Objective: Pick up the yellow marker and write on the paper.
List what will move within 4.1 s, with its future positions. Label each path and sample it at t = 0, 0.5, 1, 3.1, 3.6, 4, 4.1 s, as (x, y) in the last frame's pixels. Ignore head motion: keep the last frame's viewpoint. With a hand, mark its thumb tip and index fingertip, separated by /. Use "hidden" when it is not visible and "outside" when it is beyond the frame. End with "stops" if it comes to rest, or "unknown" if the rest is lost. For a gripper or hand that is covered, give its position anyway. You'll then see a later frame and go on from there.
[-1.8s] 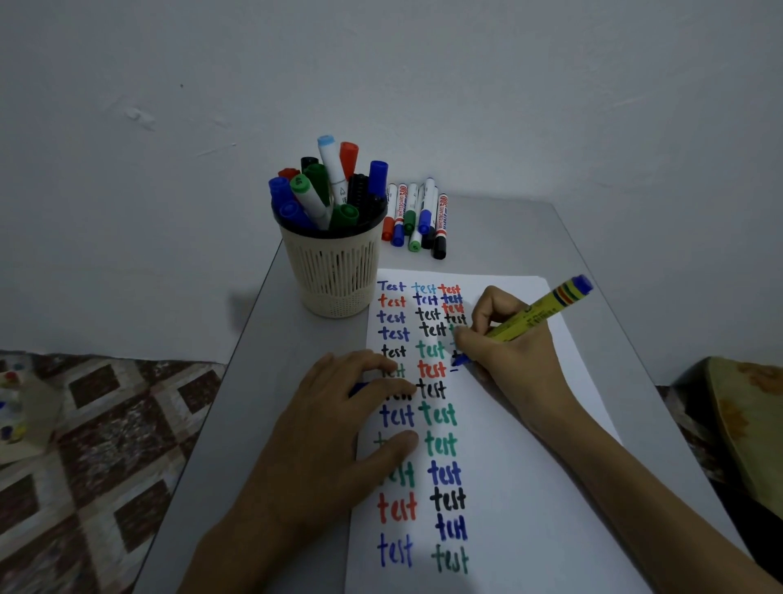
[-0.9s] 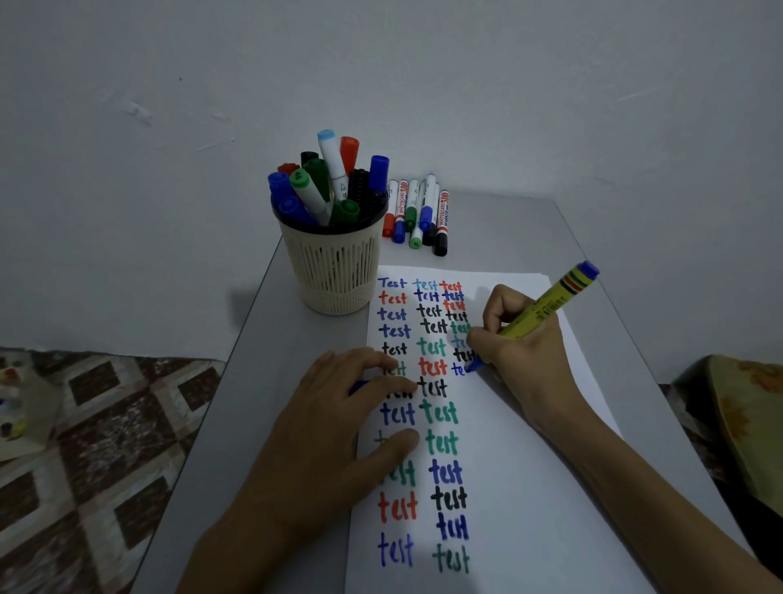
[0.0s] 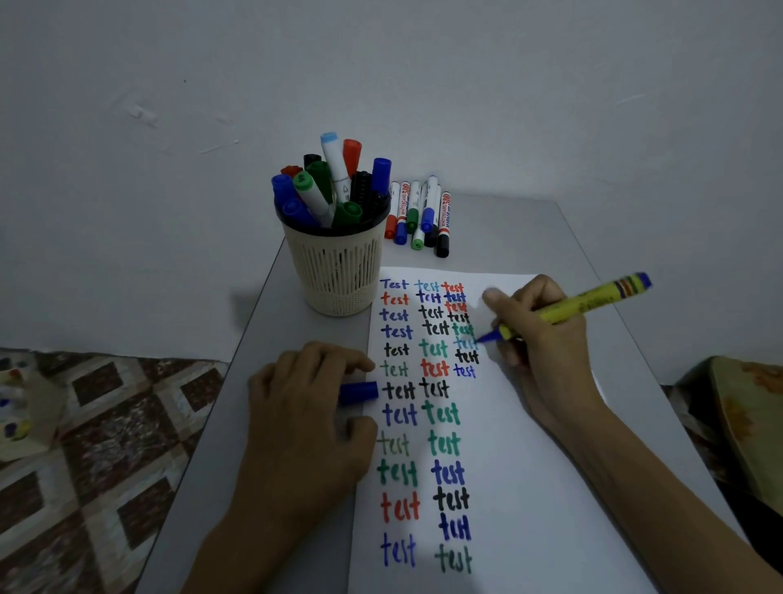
yellow marker with blue cap: (563, 310) (495, 329) (492, 332) (429, 361) (445, 359) (435, 359) (437, 335)
left hand: (367, 419)/(375, 374) (382, 372)/(387, 342) (380, 370)/(392, 342) (379, 370)/(377, 344) unknown
right hand: (485, 297)/(524, 319) (469, 302)/(496, 323) (463, 309)/(495, 325) (439, 367)/(423, 351) (444, 371)/(437, 343) (432, 372)/(433, 346) (442, 341)/(427, 318)

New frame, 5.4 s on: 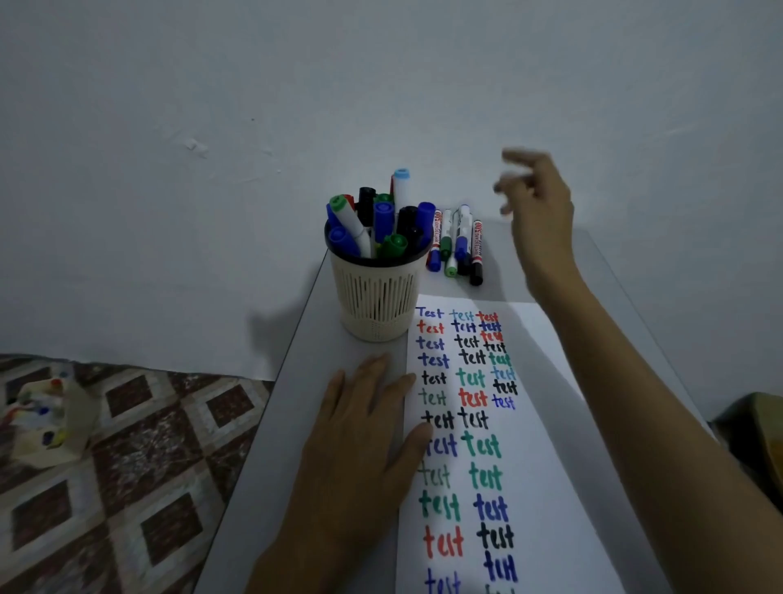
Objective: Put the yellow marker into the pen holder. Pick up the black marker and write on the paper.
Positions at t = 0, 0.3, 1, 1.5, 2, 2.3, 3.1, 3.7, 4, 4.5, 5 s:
black whiteboard marker with red lettering: (477, 251) (482, 255) (517, 330) (509, 388) (525, 386) (578, 328) (579, 367) (580, 364) (610, 361) (596, 363) (597, 363)
left hand: (435, 426)/(421, 350) (433, 422)/(421, 348) (458, 428)/(439, 351) (475, 430)/(488, 383) (487, 424)/(499, 401) (452, 421)/(452, 398) (423, 419)/(441, 391) stops
right hand: (507, 173)/(497, 151) (474, 258)/(476, 255) (464, 345)/(486, 340) (442, 392)/(484, 399) (447, 386)/(498, 394) (507, 303)/(508, 321) (496, 379)/(530, 389) (499, 376)/(538, 387) (520, 375)/(552, 381) (506, 379)/(541, 386) (516, 385)/(546, 389)

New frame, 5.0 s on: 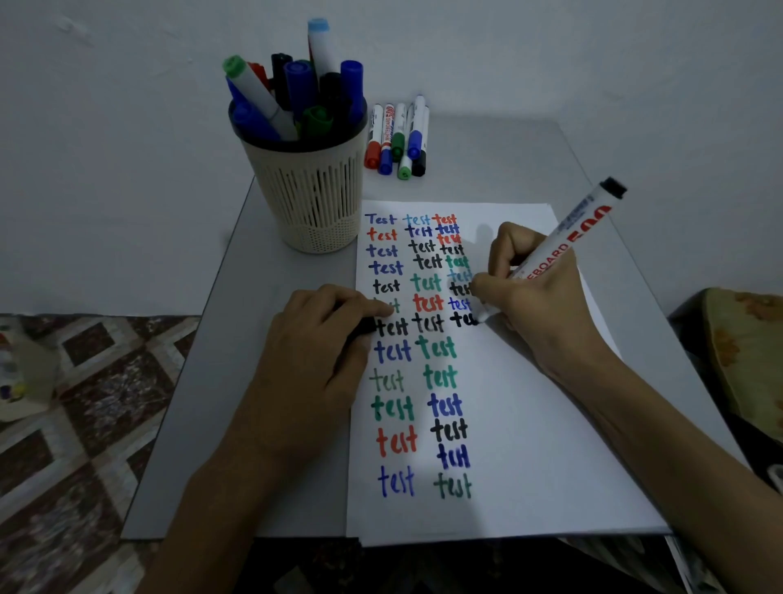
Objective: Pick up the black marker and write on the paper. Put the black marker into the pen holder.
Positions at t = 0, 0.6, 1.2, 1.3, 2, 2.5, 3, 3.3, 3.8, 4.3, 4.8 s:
black whiteboard marker with red lettering: (552, 250) (553, 245) (521, 250) (525, 249) (489, 273) (482, 275) (440, 324) (465, 233) outside (319, 110) (319, 110)
left hand: (369, 327)/(391, 303) (371, 326)/(388, 299) (401, 297)/(400, 270) (403, 294)/(406, 263) (405, 303)/(409, 266) (403, 299)/(400, 265) (380, 292)/(384, 264) (390, 317)/(363, 253) (392, 354)/(397, 309) (389, 350)/(396, 308) (385, 344)/(397, 309)
right hand: (468, 285)/(500, 286) (473, 284)/(506, 281) (502, 209)/(512, 233) (499, 213)/(537, 240) (456, 249)/(504, 257) (449, 249)/(490, 262) (451, 330)/(447, 308) (450, 228)/(451, 224) (263, 3)/outside (454, 93)/(428, 50) (425, 153)/(434, 157)

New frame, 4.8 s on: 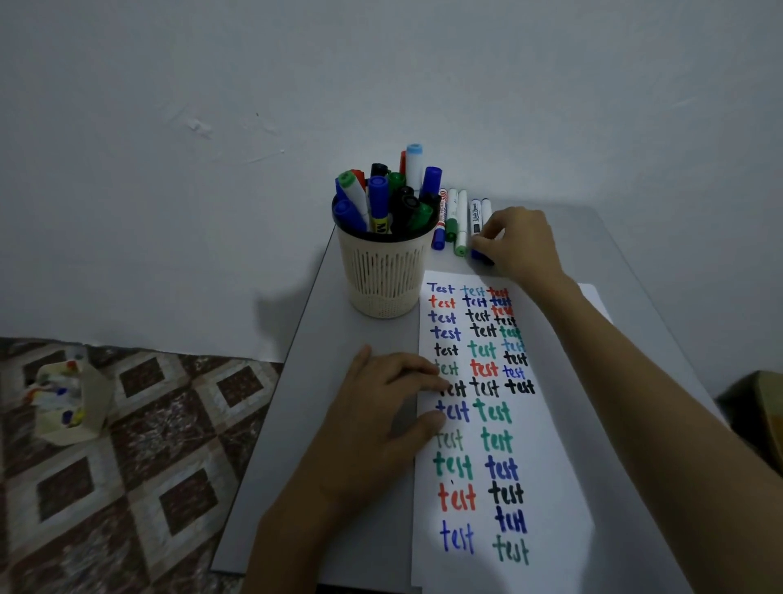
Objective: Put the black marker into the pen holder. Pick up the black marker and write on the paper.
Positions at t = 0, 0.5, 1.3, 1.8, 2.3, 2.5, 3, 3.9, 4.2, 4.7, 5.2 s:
white marker with black cap and black lettering: (487, 223) (510, 215) (552, 380) (571, 377) (606, 350) (608, 360) (603, 354) (603, 356) (605, 355) (613, 354) (615, 353)
left hand: (448, 408)/(456, 375) (447, 406)/(454, 375) (506, 416)/(516, 409) (542, 425)/(542, 367) (433, 417)/(463, 358) (439, 414)/(465, 354) (436, 417)/(456, 371) (434, 415)/(462, 379) (434, 415)/(463, 382) (434, 415)/(460, 383) (436, 419)/(454, 378)
right hand: (477, 235)/(484, 237) (502, 235)/(517, 215) (513, 345)/(533, 382) (537, 335)/(563, 368) (530, 352)/(545, 341) (517, 352)/(544, 357) (512, 365)/(550, 374) (523, 372)/(556, 379) (522, 374)/(556, 380) (532, 371)/(562, 379) (535, 368)/(564, 378)

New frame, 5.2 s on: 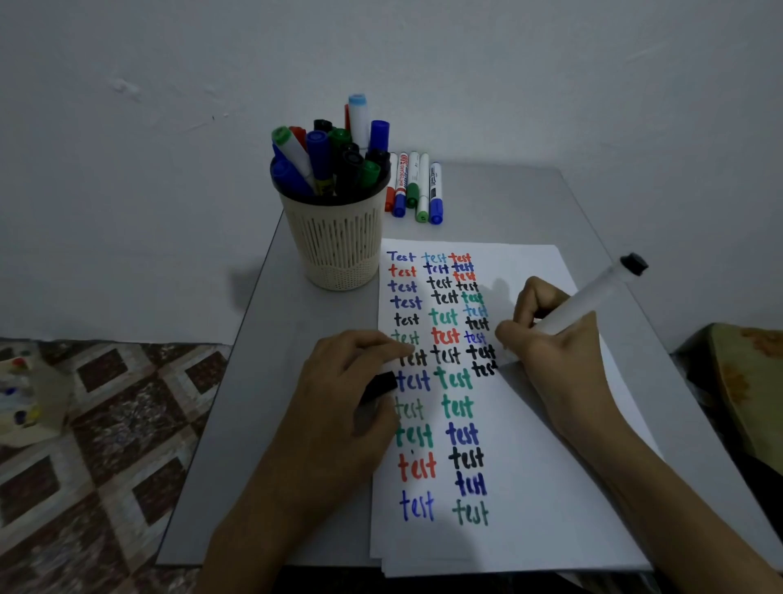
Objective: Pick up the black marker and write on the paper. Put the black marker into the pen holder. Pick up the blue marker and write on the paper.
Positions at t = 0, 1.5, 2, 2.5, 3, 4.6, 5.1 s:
white marker with black cap and black lettering: (571, 311) (472, 355) (480, 349) (431, 334) (331, 69) (320, 164) (320, 164)
white whiteboard marker with blue cap: (436, 194) (436, 194) (436, 194) (436, 194) hidden (612, 354) (642, 353)
left hand: (394, 391)/(413, 348) (388, 368)/(399, 345) (399, 359)/(404, 336) (381, 353)/(353, 292) (387, 373)/(389, 329) (549, 398)/(525, 316) unknown
right hand: (496, 332)/(524, 340) (459, 358)/(473, 346) (476, 339)/(472, 336) (417, 342)/(408, 330) (306, 64)/outside (499, 357)/(547, 372) unknown

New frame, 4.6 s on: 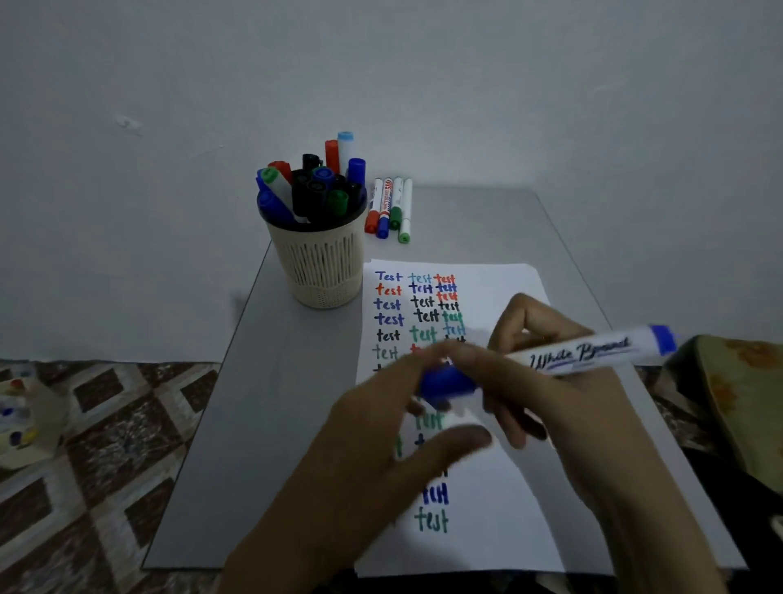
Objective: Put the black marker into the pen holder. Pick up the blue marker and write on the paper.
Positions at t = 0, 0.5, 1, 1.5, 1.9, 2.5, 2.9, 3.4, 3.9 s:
white whiteboard marker with blue cap: (548, 361) (577, 358) (605, 356) (526, 345) (520, 352) (514, 356) (521, 355) (523, 354) (530, 350)

